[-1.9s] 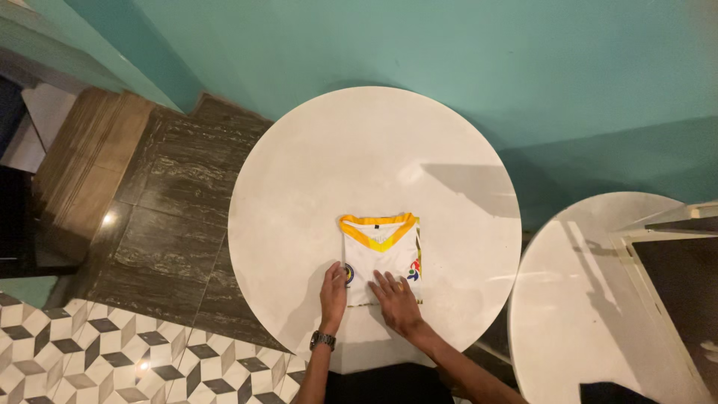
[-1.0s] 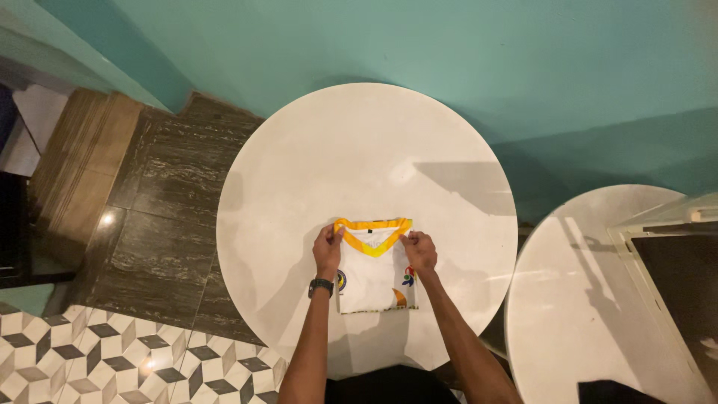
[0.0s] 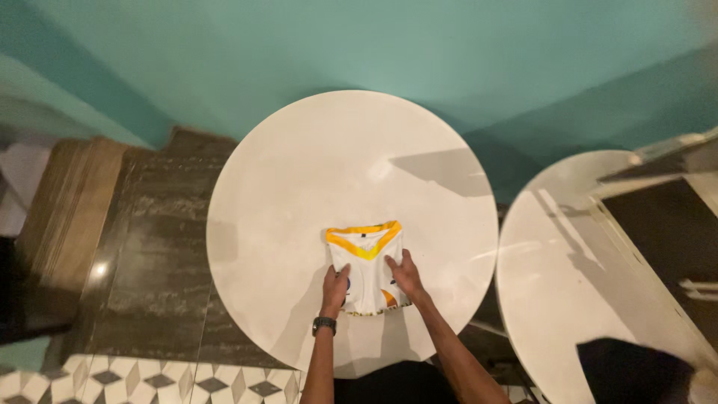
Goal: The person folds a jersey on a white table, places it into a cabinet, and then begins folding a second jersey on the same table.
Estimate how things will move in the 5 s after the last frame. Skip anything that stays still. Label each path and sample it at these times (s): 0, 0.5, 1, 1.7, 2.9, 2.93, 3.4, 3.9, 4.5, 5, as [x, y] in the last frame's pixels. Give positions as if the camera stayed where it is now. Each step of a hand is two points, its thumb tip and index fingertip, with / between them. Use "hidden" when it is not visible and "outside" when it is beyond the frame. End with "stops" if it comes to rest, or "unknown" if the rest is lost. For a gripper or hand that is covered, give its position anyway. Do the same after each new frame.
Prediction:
white jersey with yellow V-neck: [367, 268] [424, 272] [581, 290] outside outside outside outside outside outside outside
left hand: [349, 264]/[346, 266] [400, 256]/[393, 239] [555, 260]/[552, 236] outside outside outside outside outside outside outside
right hand: [388, 259]/[398, 257] [446, 265]/[457, 249] [602, 290]/[622, 276] outside outside outside outside outside outside outside

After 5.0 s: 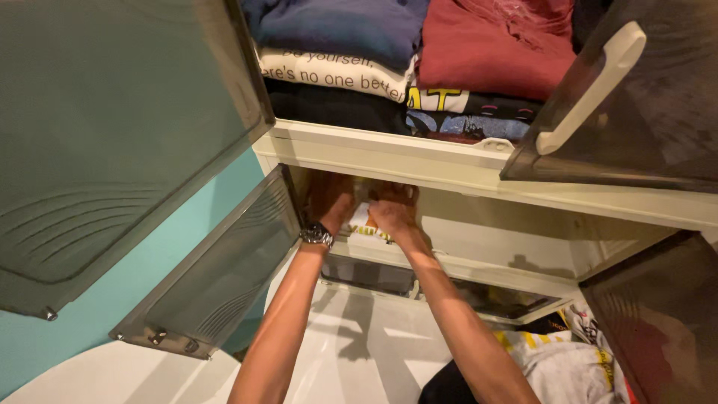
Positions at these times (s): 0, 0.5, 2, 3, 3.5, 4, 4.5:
white jersey with yellow V-neck: [361, 208] [361, 192] [375, 249] stops
white jersey with red and lime sleeves: [567, 370] [567, 370] [567, 370] [521, 387] [524, 394] outside outside
left hand: [348, 190]/[347, 177] [363, 187]/[358, 165] outside outside outside outside outside
right hand: [372, 209]/[377, 195] [362, 193]/[372, 164] outside outside outside outside outside

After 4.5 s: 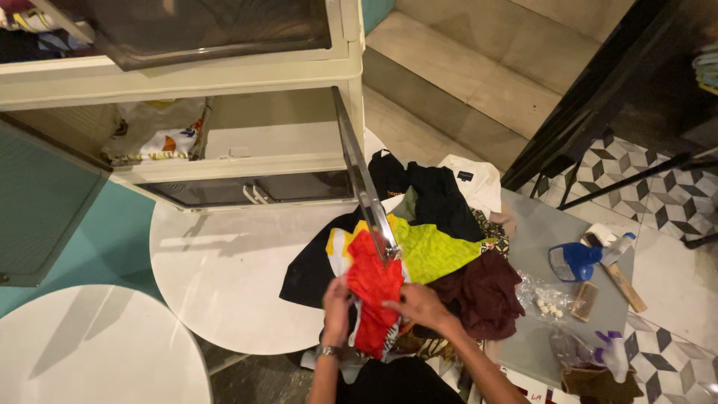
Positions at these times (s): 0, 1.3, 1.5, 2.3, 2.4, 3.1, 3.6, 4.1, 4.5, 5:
white jersey with red and lime sleeves: [384, 278] [383, 301] [382, 298] [261, 315] [233, 333] outside outside outside outside outside
left hand: [349, 279]/[357, 276] [325, 296]/[326, 297] [324, 306]/[307, 282] outside outside outside outside outside outside unknown
right hand: [386, 304]/[406, 307] [353, 285]/[351, 274] [317, 307]/[313, 295] [89, 310]/[101, 296] [36, 327]/[50, 312] outside outside outside outside outside

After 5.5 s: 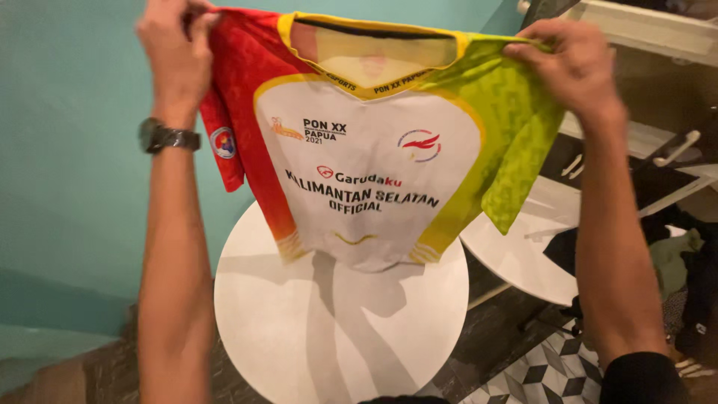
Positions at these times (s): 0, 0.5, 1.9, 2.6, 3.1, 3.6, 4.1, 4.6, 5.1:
white jersey with red and lime sleeves: [361, 189] [410, 137] [357, 245] [341, 261] [331, 256] [331, 254] [340, 255] [333, 275] [340, 278]
left hand: [205, 17]/[207, 11] outside [247, 270]/[245, 264] [284, 321]/[281, 306] [319, 345]/[314, 330] [316, 351]/[298, 360] [315, 372]/[309, 373] outside outside
right hand: [511, 50]/[513, 44] outside [360, 332]/[356, 325] [337, 316]/[339, 309] [501, 229]/[512, 216] [447, 192]/[451, 178] [457, 235]/[442, 225] [450, 245]/[441, 245] [459, 242]/[454, 243]

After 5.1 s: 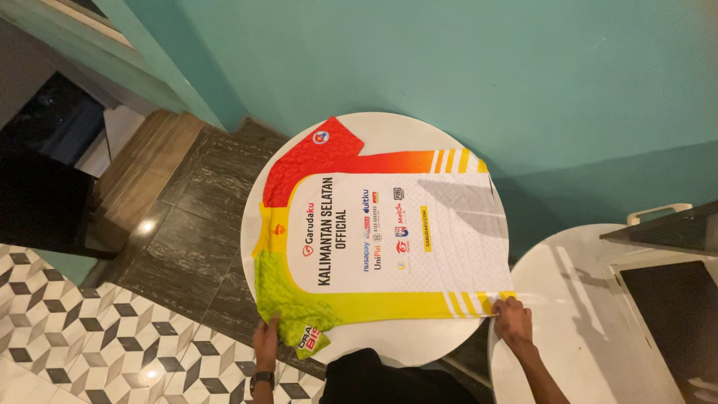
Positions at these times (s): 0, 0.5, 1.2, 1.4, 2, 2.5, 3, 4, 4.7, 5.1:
white jersey with red and lime sleeves: [372, 236] [369, 239] [365, 234] [364, 235] [366, 233] [362, 235] [355, 235] [355, 235] [355, 235] [346, 233]
left hand: [275, 311]/[275, 307] [274, 323]/[276, 323] [265, 334]/[268, 329] [259, 343]/[271, 339] [276, 356]/[285, 354] [266, 344]/[271, 347] [290, 301]/[274, 285] [276, 285]/[259, 270] [286, 271]/[274, 251] [278, 263]/[267, 246]
right hand: [499, 310]/[493, 306] [495, 321]/[487, 311] [493, 316]/[484, 310] [489, 317]/[484, 314] [372, 313]/[366, 310] [333, 355]/[319, 353] [335, 328]/[326, 303] [364, 291]/[363, 276] [306, 192]/[316, 170] [302, 188]/[313, 166]

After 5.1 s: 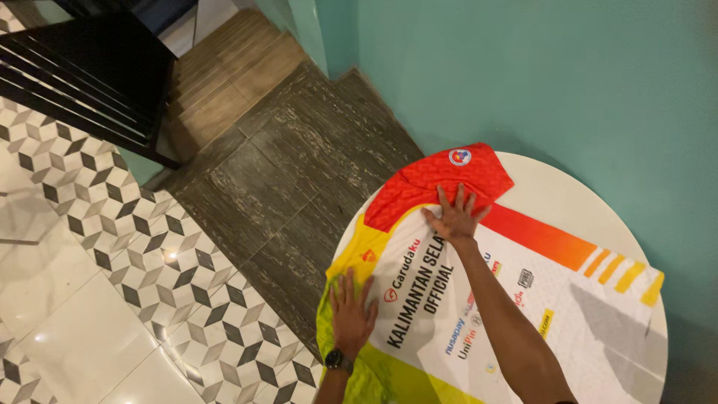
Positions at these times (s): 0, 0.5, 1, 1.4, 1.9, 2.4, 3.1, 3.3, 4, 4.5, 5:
left hand: [376, 301]/[370, 275] [426, 213]/[424, 189] [431, 197]/[424, 173] [434, 202]/[431, 177] [430, 221]/[426, 195] [419, 248]/[416, 221] [379, 345]/[373, 318] [373, 356]/[364, 328] [353, 366]/[332, 339] [331, 352]/[325, 351] [329, 330]/[327, 327]
right hand: [422, 212]/[442, 188] [473, 194]/[485, 181] [487, 180]/[494, 163] [492, 191]/[504, 174] [581, 281]/[609, 277] [579, 306]/[608, 294] outside outside outside outside outside

